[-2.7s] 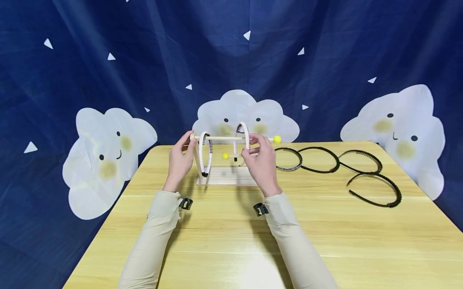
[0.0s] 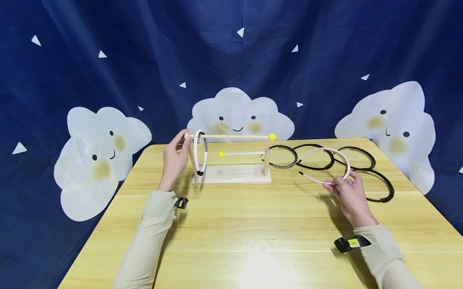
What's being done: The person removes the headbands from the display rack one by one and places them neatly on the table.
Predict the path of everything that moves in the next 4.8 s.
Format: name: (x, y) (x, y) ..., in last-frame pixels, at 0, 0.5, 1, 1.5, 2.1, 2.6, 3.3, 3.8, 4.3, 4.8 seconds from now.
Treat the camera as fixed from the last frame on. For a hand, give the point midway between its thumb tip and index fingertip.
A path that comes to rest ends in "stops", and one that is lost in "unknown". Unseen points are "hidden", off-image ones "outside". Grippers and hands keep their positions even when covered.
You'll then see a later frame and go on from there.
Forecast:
pale pink toothed headband: (324, 165) (323, 175) (323, 179) stops
right hand: (339, 175) (334, 184) (332, 187) (336, 188) (347, 186) (338, 179) (312, 156) (283, 147) (231, 139) (203, 134)

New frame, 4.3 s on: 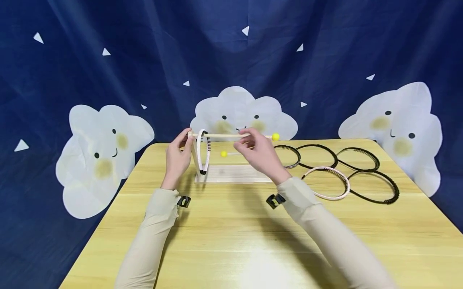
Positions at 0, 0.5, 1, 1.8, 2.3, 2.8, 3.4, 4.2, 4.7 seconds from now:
white toothed headband: (204, 152) (204, 152) (204, 152) (203, 151) (207, 147) (211, 147) (214, 145) (225, 143) (235, 144)
right hand: (235, 138) (206, 133) (200, 132) (197, 132) (201, 136) (207, 138) (217, 140) (236, 141) (247, 143)

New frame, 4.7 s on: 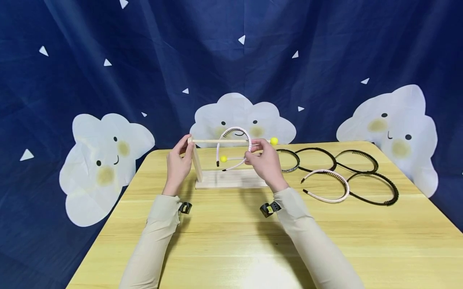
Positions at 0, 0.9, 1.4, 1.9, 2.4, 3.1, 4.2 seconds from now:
white toothed headband: (234, 149) (260, 139) (269, 139) (284, 148) (290, 152) (298, 156) (294, 180)
right hand: (247, 148) (276, 143) (286, 148) (300, 157) (307, 162) (312, 169) (308, 191)

